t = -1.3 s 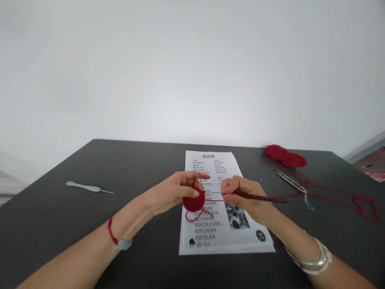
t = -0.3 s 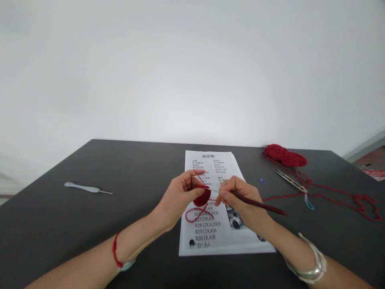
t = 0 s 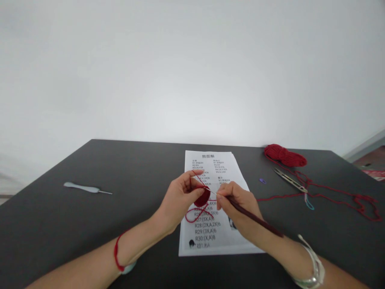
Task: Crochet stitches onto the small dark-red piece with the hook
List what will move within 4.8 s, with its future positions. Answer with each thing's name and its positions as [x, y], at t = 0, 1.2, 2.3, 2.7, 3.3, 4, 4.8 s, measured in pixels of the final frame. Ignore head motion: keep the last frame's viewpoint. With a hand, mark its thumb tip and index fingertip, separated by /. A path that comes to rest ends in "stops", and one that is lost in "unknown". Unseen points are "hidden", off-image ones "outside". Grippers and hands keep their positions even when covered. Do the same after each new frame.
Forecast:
small dark-red crochet piece: [202, 197] [202, 192] [201, 196] [197, 199] [197, 200] [202, 197] [205, 204]
crochet hook with dark wooden handle: [244, 211] [243, 216] [242, 200] [247, 199] [243, 190] [246, 204] [231, 227]
left hand: [207, 189]/[204, 174] [201, 187]/[206, 182] [206, 189]/[207, 173] [204, 194]/[208, 178] [205, 197]/[209, 183] [207, 190]/[206, 177] [212, 197]/[210, 181]
right hand: [219, 196]/[220, 205] [216, 196]/[217, 204] [218, 193]/[220, 194] [219, 196]/[224, 196] [225, 193]/[229, 194] [219, 195]/[221, 201] [209, 205]/[207, 211]

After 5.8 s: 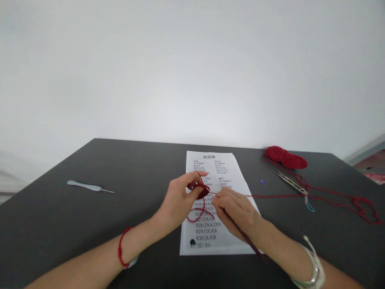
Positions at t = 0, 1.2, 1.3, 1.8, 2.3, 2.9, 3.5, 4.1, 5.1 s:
small dark-red crochet piece: [203, 192] [201, 199] [200, 201] [199, 201] [207, 198] [206, 196] [207, 203] [206, 194] [208, 204]
crochet hook with dark wooden handle: [236, 226] [248, 199] [249, 200] [251, 194] [247, 195] [245, 221] [236, 227] [244, 210] [227, 222]
left hand: [202, 188]/[208, 187] [208, 194]/[212, 177] [207, 196]/[212, 180] [207, 199]/[214, 186] [210, 191]/[211, 181] [208, 189]/[207, 180] [213, 196]/[212, 180] [203, 189]/[208, 188] [215, 195]/[214, 178]
right hand: [217, 206]/[214, 218] [222, 195]/[225, 196] [222, 198]/[225, 197] [228, 196]/[231, 196] [222, 192]/[226, 195] [220, 198]/[220, 205] [212, 204]/[209, 211] [219, 193]/[221, 202] [215, 202]/[212, 209]

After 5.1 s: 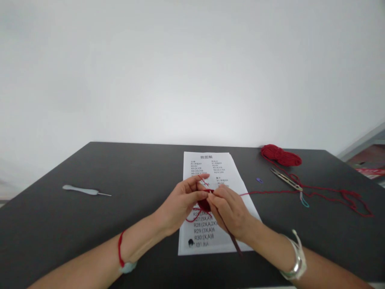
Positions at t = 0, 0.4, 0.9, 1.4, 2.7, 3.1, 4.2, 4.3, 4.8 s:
small dark-red crochet piece: [205, 203] [200, 200] [195, 208] [204, 194] [204, 202] [202, 195] [205, 201] [203, 199] [195, 202]
crochet hook with dark wooden handle: [223, 220] [244, 202] [249, 201] [239, 193] [226, 218] [221, 224] [230, 217] [240, 207] [244, 198]
left hand: [211, 194]/[211, 178] [205, 193]/[208, 176] [203, 204]/[213, 189] [206, 188]/[205, 177] [209, 193]/[206, 178] [206, 187]/[204, 173] [211, 193]/[210, 175] [208, 191]/[208, 174] [202, 197]/[208, 182]
right hand: [211, 201]/[208, 208] [219, 197]/[223, 197] [223, 204]/[228, 204] [217, 188]/[221, 191] [210, 199]/[209, 207] [211, 201]/[207, 213] [214, 200]/[211, 205] [215, 196]/[216, 199] [219, 198]/[223, 198]

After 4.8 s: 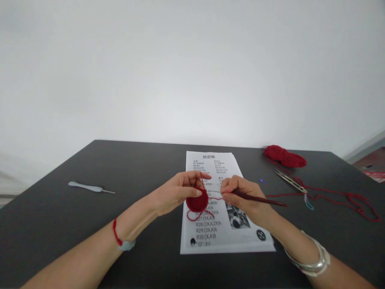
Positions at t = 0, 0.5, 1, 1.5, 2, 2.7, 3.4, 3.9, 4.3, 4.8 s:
small dark-red crochet piece: [197, 201] [205, 196] [204, 196] [205, 196] [206, 203] [204, 193] [205, 198] [196, 201] [191, 210] [190, 208]
crochet hook with dark wooden handle: [247, 197] [237, 188] [244, 189] [244, 208] [227, 228] [246, 195] [239, 205] [246, 197] [247, 199] [247, 200]
left hand: [204, 196]/[210, 180] [208, 189]/[209, 176] [208, 188]/[207, 175] [207, 189]/[206, 177] [213, 195]/[213, 182] [204, 187]/[208, 180] [210, 191]/[211, 175] [204, 196]/[211, 183] [200, 208]/[212, 195] [199, 205]/[212, 194]
right hand: [221, 197]/[226, 197] [221, 184]/[225, 188] [222, 186]/[227, 190] [217, 194]/[220, 203] [212, 201]/[209, 210] [219, 188]/[225, 196] [216, 195]/[218, 197] [221, 197]/[225, 198] [220, 204]/[224, 202] [221, 204]/[225, 203]

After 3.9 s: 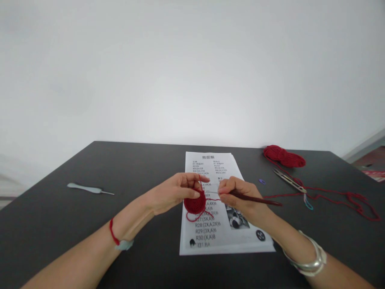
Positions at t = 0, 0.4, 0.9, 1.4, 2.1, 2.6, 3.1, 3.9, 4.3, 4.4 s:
small dark-red crochet piece: [194, 201] [189, 211] [189, 209] [205, 197] [204, 196] [203, 196] [204, 202] [204, 196] stops
crochet hook with dark wooden handle: [245, 197] [245, 200] [246, 201] [235, 189] [244, 200] [236, 211] [231, 221] [224, 223] [246, 213] [248, 197]
left hand: [203, 197]/[210, 184] [198, 209]/[211, 196] [197, 206]/[210, 195] [211, 193]/[211, 181] [208, 189]/[207, 179] [205, 189]/[204, 177] [209, 191]/[207, 177] [210, 188]/[206, 175] [205, 189]/[207, 176] [205, 192]/[211, 182]
right hand: [219, 198]/[223, 199] [219, 205]/[222, 203] [220, 205]/[223, 204] [219, 185]/[222, 189] [217, 191]/[220, 196] [212, 195]/[214, 205] [210, 201]/[208, 207] [213, 202]/[208, 208] [219, 192]/[222, 208] [222, 182]/[227, 201]

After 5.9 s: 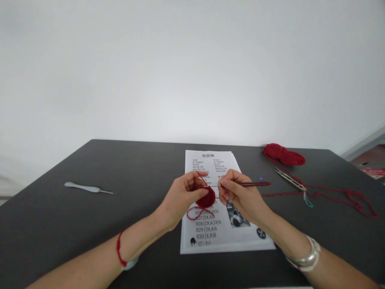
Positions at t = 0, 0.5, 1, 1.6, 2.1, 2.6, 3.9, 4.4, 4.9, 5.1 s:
small dark-red crochet piece: [206, 197] [204, 197] [204, 193] [206, 199] [203, 196] [200, 189] [207, 197] [203, 194] [200, 193] [198, 193]
crochet hook with dark wooden handle: [239, 185] [249, 197] [233, 225] [232, 210] [225, 216] [237, 198] [237, 204] [239, 189] [244, 193] [246, 200]
left hand: [211, 191]/[209, 177] [209, 188]/[206, 175] [206, 187]/[206, 176] [211, 190]/[208, 174] [209, 185]/[205, 171] [203, 183]/[202, 170] [213, 189]/[210, 171] [208, 186]/[207, 172] stops
right hand: [221, 182]/[227, 187] [220, 188]/[225, 195] [213, 201]/[215, 212] [212, 196]/[211, 200] [211, 196]/[208, 204] [215, 190]/[216, 190] [215, 194]/[214, 196] [219, 186]/[222, 186] [221, 188]/[223, 186] [220, 193]/[219, 192]

